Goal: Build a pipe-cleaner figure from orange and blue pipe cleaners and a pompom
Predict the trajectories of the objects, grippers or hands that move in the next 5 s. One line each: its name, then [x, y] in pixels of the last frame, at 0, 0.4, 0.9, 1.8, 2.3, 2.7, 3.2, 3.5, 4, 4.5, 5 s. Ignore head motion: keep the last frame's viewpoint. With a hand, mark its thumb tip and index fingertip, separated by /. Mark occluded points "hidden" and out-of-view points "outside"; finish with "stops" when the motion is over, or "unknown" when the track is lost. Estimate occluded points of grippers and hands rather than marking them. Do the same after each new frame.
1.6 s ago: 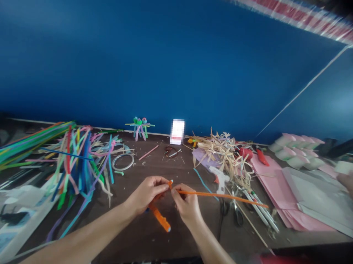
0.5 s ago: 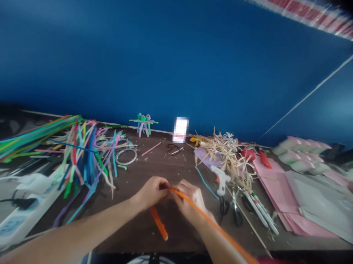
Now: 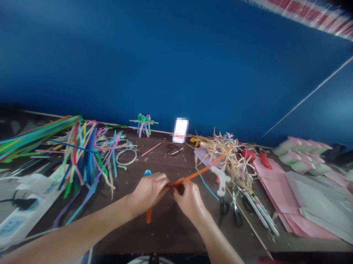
orange pipe-cleaner figure with blue head: [168, 187] [166, 179] [166, 175] [162, 178] [165, 176] [167, 175] [167, 186] [163, 190] [161, 191] [163, 191] [162, 195]
left hand: [170, 187]/[170, 187] [170, 188]/[172, 187] [176, 177]/[175, 180] [172, 183]/[172, 184] [175, 185]/[174, 181] [175, 181]/[175, 181] [172, 183]/[183, 173] [172, 175]/[176, 166] [171, 170]/[171, 174] [166, 178]/[169, 181] [166, 182]/[169, 186]
right hand: [176, 188]/[174, 189] [179, 185]/[177, 185] [181, 187]/[176, 180] [177, 179]/[178, 187] [178, 178]/[178, 185] [177, 184]/[176, 183] [184, 178]/[181, 176] [178, 174]/[176, 172] [177, 178]/[172, 176] [176, 178]/[172, 180] [174, 180]/[173, 184]

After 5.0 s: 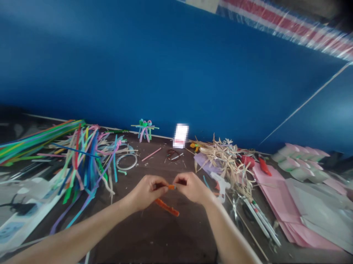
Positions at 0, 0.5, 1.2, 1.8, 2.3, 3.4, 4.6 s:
left hand: [167, 188]/[170, 192] [169, 186]/[169, 190] [166, 184]/[166, 188] [165, 190]/[167, 195] [167, 182]/[169, 182] [166, 189]/[168, 194] [168, 183]/[168, 188]
right hand: [175, 186]/[173, 189] [177, 186]/[174, 188] [173, 192]/[170, 196] [173, 184]/[171, 187] [173, 185]/[171, 187] [173, 184]/[172, 186] [169, 187]/[166, 191]

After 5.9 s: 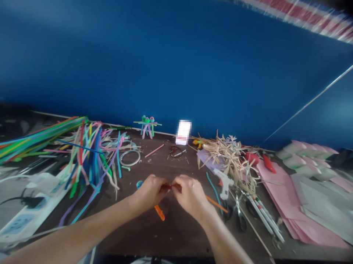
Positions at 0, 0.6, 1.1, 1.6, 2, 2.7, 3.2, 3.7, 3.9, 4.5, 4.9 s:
orange pipe-cleaner figure with blue head: [160, 202] [165, 192] [167, 195] [163, 201] [161, 201] [165, 191] [167, 188] [163, 188] [162, 194] [165, 190] [164, 190]
left hand: [166, 187]/[167, 192] [167, 187]/[167, 192] [167, 189]/[169, 194] [169, 183]/[170, 185] [167, 181]/[169, 183] [169, 188]/[171, 189] [169, 184]/[171, 186] [168, 183]/[170, 180] [168, 182]/[172, 181] [167, 179]/[169, 180] [167, 184]/[165, 186]
right hand: [176, 187]/[174, 188] [175, 185]/[172, 188] [175, 187]/[176, 190] [172, 185]/[172, 192] [172, 188]/[172, 196] [174, 185]/[175, 187] [171, 185]/[172, 184] [172, 180]/[171, 188] [174, 178]/[173, 187] [171, 191]/[167, 190] [176, 187]/[172, 186]

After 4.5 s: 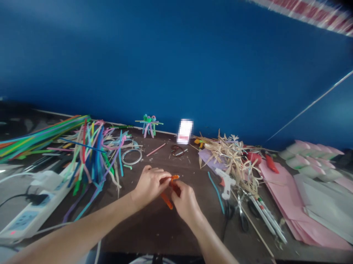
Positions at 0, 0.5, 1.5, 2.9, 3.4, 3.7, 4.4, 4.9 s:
left hand: [169, 178]/[170, 179] [169, 183]/[167, 185] [168, 178]/[170, 179] [170, 191]/[170, 194] [167, 177]/[169, 179] [163, 184]/[166, 184] [167, 179]/[171, 179] [164, 186]/[168, 190]
right hand: [173, 190]/[169, 190] [178, 187]/[174, 185] [171, 185]/[170, 187] [174, 189]/[176, 190] [173, 189]/[168, 187] [175, 194]/[171, 191] [171, 184]/[168, 190] [178, 184]/[174, 187]

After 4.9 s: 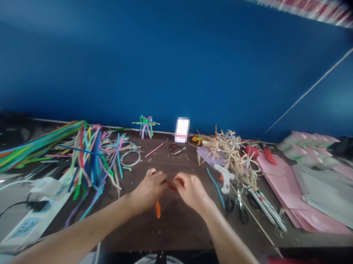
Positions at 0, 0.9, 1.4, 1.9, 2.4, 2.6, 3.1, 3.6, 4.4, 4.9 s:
orange pipe-cleaner figure with blue head: [165, 189] [164, 188] [166, 188] [166, 175] [166, 183] [165, 183] [163, 183] [163, 183] [158, 181] [160, 179]
left hand: [164, 185]/[167, 188] [163, 178]/[166, 178] [170, 186]/[172, 188] [157, 173]/[168, 187] [175, 184]/[175, 182] [174, 184]/[174, 182] [171, 182]/[170, 182] [168, 183]/[170, 182] [165, 182]/[166, 180] [167, 178]/[166, 175]
right hand: [176, 181]/[173, 185] [171, 199]/[168, 210] [175, 188]/[171, 185] [184, 184]/[180, 182] [180, 186]/[179, 185] [178, 184]/[179, 181] [176, 192]/[169, 184] [173, 185]/[172, 185] [175, 177]/[175, 183] [172, 187]/[166, 180]

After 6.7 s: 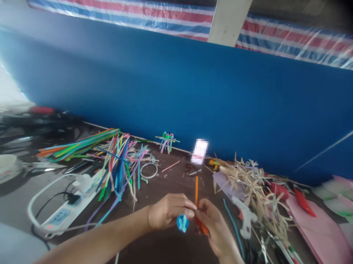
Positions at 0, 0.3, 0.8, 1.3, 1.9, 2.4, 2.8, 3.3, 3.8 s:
orange pipe-cleaner figure with blue head: [194, 217] [193, 216] [188, 197] [188, 199] [184, 202] [185, 205] [189, 213] [190, 236] [181, 197]
left hand: [188, 221]/[196, 220] [188, 216]/[196, 217] [191, 198]/[191, 198] [195, 199]/[193, 203] [192, 201]/[190, 203] [192, 207]/[191, 208] [189, 215]/[192, 215] [184, 242]/[199, 244] [185, 198]/[185, 198]
right hand: [196, 209]/[200, 213] [194, 209]/[195, 214] [198, 210]/[194, 207] [199, 204]/[192, 205] [196, 217]/[193, 199] [195, 209]/[195, 216] [192, 207]/[197, 223] [187, 222]/[192, 231] [199, 208]/[198, 205]

